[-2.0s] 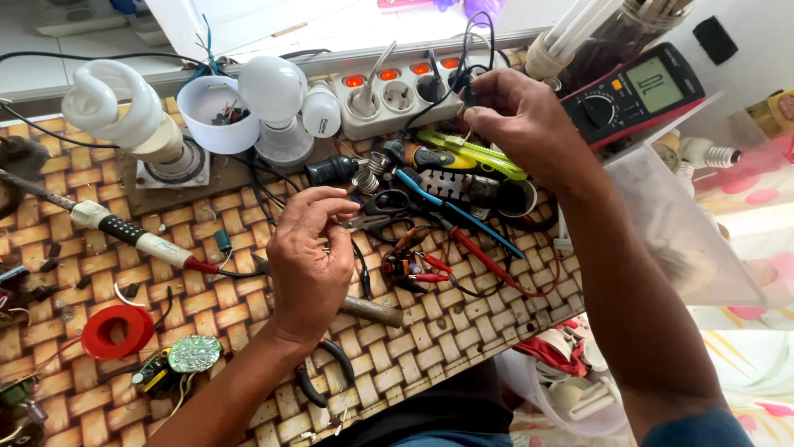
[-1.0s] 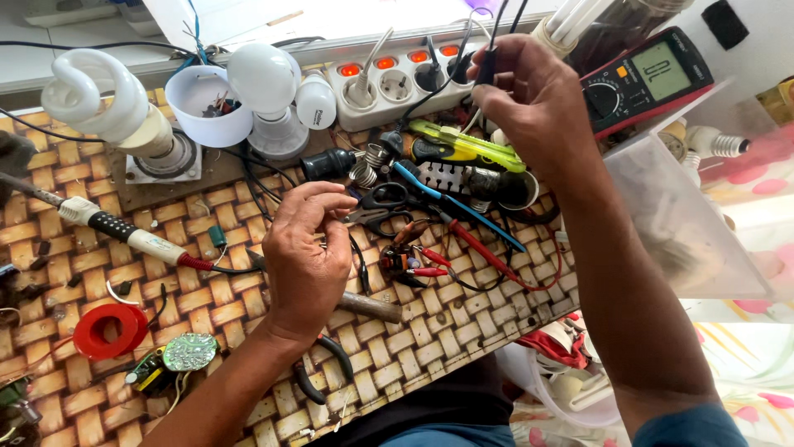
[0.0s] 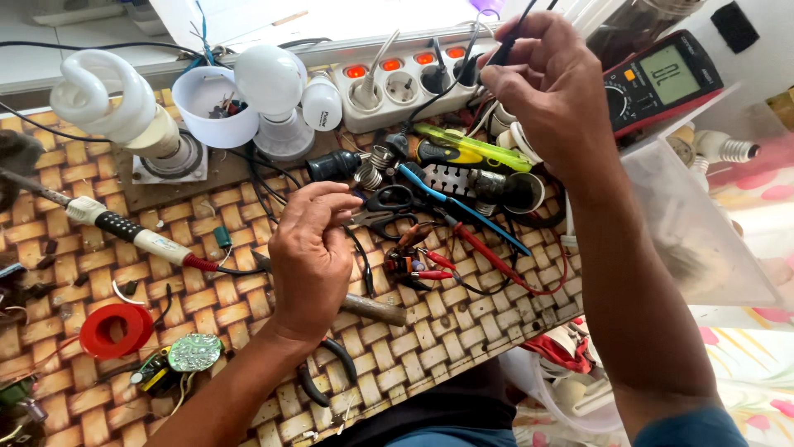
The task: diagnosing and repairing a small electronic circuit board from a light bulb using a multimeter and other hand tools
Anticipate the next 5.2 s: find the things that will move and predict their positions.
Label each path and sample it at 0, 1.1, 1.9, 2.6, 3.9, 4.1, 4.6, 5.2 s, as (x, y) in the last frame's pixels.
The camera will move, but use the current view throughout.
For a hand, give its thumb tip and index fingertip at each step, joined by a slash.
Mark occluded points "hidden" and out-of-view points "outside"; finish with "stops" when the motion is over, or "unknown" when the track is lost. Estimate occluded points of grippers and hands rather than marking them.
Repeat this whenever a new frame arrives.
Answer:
black power plug: (500, 56) (409, 72) (402, 82) (412, 74) (404, 83) (406, 83) (416, 109) (429, 143)
left hand: (326, 226)/(358, 207) (329, 223)/(354, 206) (332, 218)/(355, 207) (332, 216)/(355, 206) (322, 232)/(360, 210) (320, 233)/(358, 210) (328, 205)/(346, 200) (401, 265)/(414, 255)
right hand: (488, 77)/(498, 40) (390, 63)/(418, 66) (390, 69)/(418, 75) (387, 76)/(414, 76) (390, 80)/(410, 80) (391, 78)/(412, 77) (454, 104)/(456, 107) (439, 275)/(435, 265)

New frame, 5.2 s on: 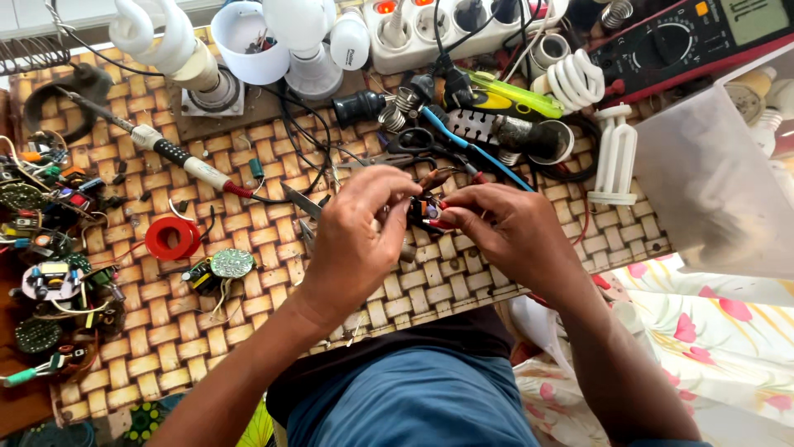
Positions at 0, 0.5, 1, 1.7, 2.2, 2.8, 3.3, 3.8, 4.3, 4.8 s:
red alligator clip: (444, 223) (448, 249) (453, 244) (454, 242) (447, 241) (446, 239) hidden hidden hidden hidden
left hand: (406, 201)/(418, 193) (425, 217)/(431, 201) (446, 260)/(442, 239) (441, 247)/(436, 243) (434, 241)/(433, 239) (428, 236)/(432, 231) (428, 238)/(430, 240) (420, 235)/(422, 237) (402, 233)/(412, 228) (429, 232)/(431, 218)
right hand: (445, 216)/(444, 207) (452, 240)/(446, 231) (469, 229)/(457, 223) (472, 222)/(465, 215) (449, 246)/(450, 229) (445, 241)/(444, 231) (452, 187)/(441, 177) (432, 193)/(433, 187) (447, 191)/(445, 180) (444, 196)/(442, 188)

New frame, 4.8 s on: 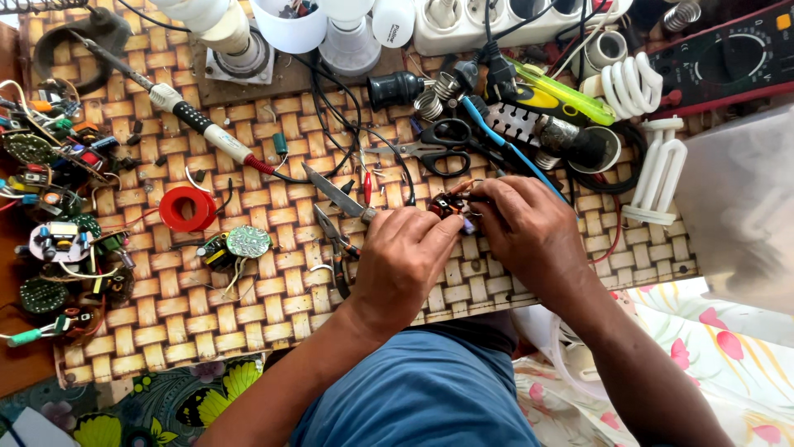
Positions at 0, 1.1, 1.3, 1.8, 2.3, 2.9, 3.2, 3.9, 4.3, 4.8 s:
small circuit board with purple capacitor: (448, 207) (463, 212) (461, 211) (460, 217) (462, 215) (454, 211) (456, 213) (453, 209) (445, 187) (450, 184)
left hand: (456, 233)/(461, 219) (460, 232)/(456, 212) (465, 221)/(452, 190) (450, 204)/(455, 200) (448, 200)/(453, 199) (439, 193)/(446, 194) (443, 192)/(451, 194) (436, 191)/(444, 190) (430, 178)/(440, 176) (426, 180)/(429, 175)
right hand: (475, 196)/(476, 188) (492, 201)/(497, 198) (489, 204)/(495, 201) (492, 202)/(497, 206) (497, 203)/(499, 206) (495, 197)/(495, 189) (483, 192)/(481, 183) (492, 188)/(491, 182) (467, 216)/(476, 197) (475, 201)/(478, 197)

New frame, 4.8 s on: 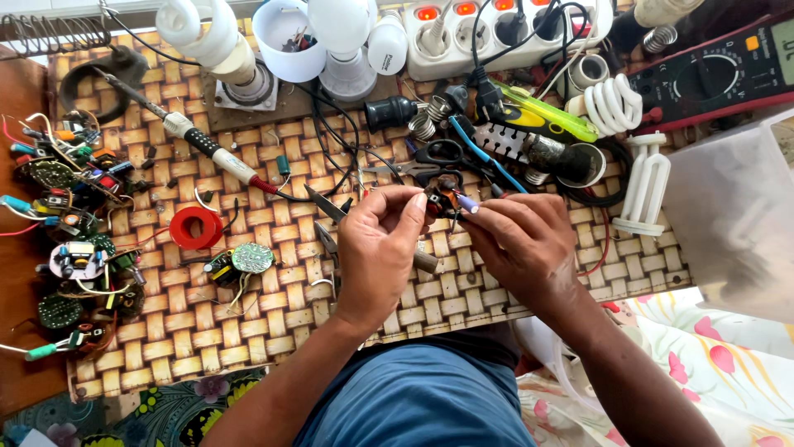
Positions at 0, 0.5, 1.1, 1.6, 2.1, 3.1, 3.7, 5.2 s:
small circuit board with purple capacitor: (444, 201) (450, 210) (451, 218) (429, 212) (296, 209) (284, 187) (293, 172) (301, 185)
knife with wooden handle: (337, 216) (337, 216) (337, 216) (337, 216) (354, 237) (473, 163) stops
black alligator clip: hidden hidden hidden hidden hidden (325, 223) (323, 217) (321, 171)
left hand: (421, 198)/(424, 193) (427, 212)/(429, 208) (427, 223)/(426, 220) (404, 218)/(405, 212) (264, 222)/(268, 215) (259, 174)/(264, 175) (276, 157)/(281, 149) (282, 174)/(298, 168)
right hand: (467, 217)/(470, 213) (471, 225)/(477, 215) (464, 220)/(466, 211) (469, 220)/(467, 214) (371, 255)/(374, 236) (341, 223)/(328, 215) (329, 224)/(319, 215) (340, 175)/(328, 164)

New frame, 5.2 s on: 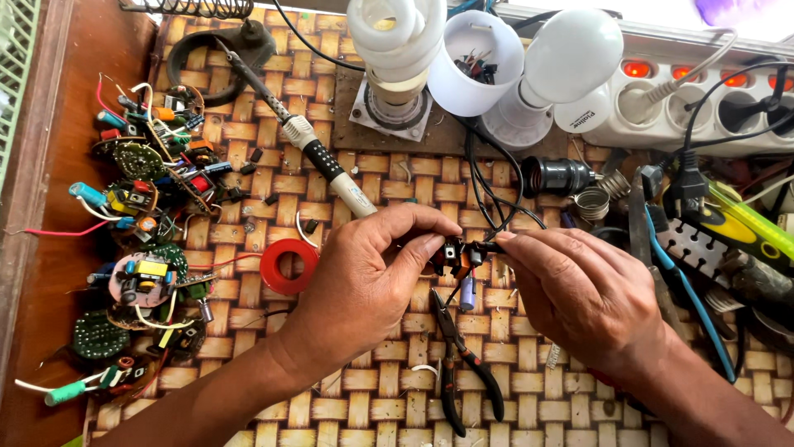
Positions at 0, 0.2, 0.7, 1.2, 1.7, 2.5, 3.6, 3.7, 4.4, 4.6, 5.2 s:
small circuit board with purple capacitor: (459, 258) (460, 256) (474, 261) (476, 263) (463, 262) (460, 258) (462, 265) (462, 264) (441, 245) (451, 260) (475, 295)
red alligator clip: hidden hidden hidden hidden hidden (489, 273) (487, 279) (488, 278) (462, 261) hidden hidden
black alligator clip: (490, 247) (489, 247) (494, 254) (495, 259) (491, 238) (485, 228) (483, 232) (483, 231) (465, 220) (471, 234) hidden
left hand: (438, 238)/(458, 234) (439, 238)/(457, 235) (455, 257)/(467, 238) (471, 271)/(478, 248) (456, 252)/(462, 239) (447, 238)/(449, 241) (452, 245)/(452, 242) (451, 245)/(450, 242) (436, 218)/(443, 213) (447, 235)/(452, 229) (475, 317)/(461, 318)
right hand: (516, 259)/(506, 243) (513, 264)/(506, 244) (514, 269)/(514, 249) (511, 277)/(513, 254) (526, 272)/(517, 250) (498, 274)/(498, 266) (506, 286)/(499, 278) (500, 286)/(498, 274) (495, 281)/(511, 289) (528, 238)/(522, 232) (445, 231)/(445, 226)

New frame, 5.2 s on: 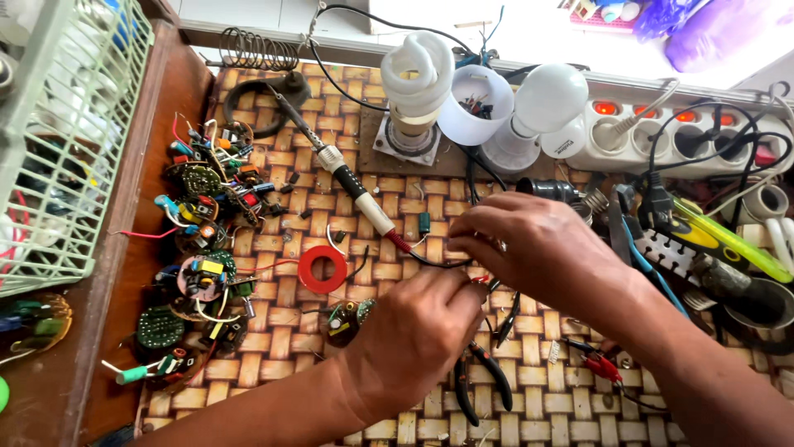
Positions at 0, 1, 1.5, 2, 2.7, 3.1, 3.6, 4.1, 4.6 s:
small circuit board with purple capacitor: (481, 288) (461, 273) (472, 277) (476, 280) (477, 281) (478, 281) (476, 282) (480, 296) (491, 258)
red alligator clip: hidden (485, 271) (487, 271) (487, 271) (487, 273) (486, 274) (487, 279) (488, 284) (484, 246)
black alligator clip: hidden (483, 251) (482, 254) (481, 255) (482, 255) (482, 256) (481, 260) (483, 272) hidden
black alligator clip: (505, 328) (512, 313) (525, 271) (514, 267) (514, 269) (515, 268) (513, 265) hidden hidden
left hand: (482, 308)/(470, 307) (458, 255)/(460, 243) (470, 259)/(465, 259) (475, 265)/(467, 261) (476, 265)/(469, 264) (477, 266)/(470, 265) (473, 261)/(471, 262) (485, 294)/(475, 281) (496, 289)/(490, 272)
right hand: (455, 236)/(455, 233) (513, 329)/(502, 314) (523, 281)/(525, 266) (525, 267)/(517, 257) (525, 269)/(518, 261) (522, 270)/(516, 261) (537, 266)/(542, 262) (482, 330)/(496, 317) (504, 280)/(524, 268)

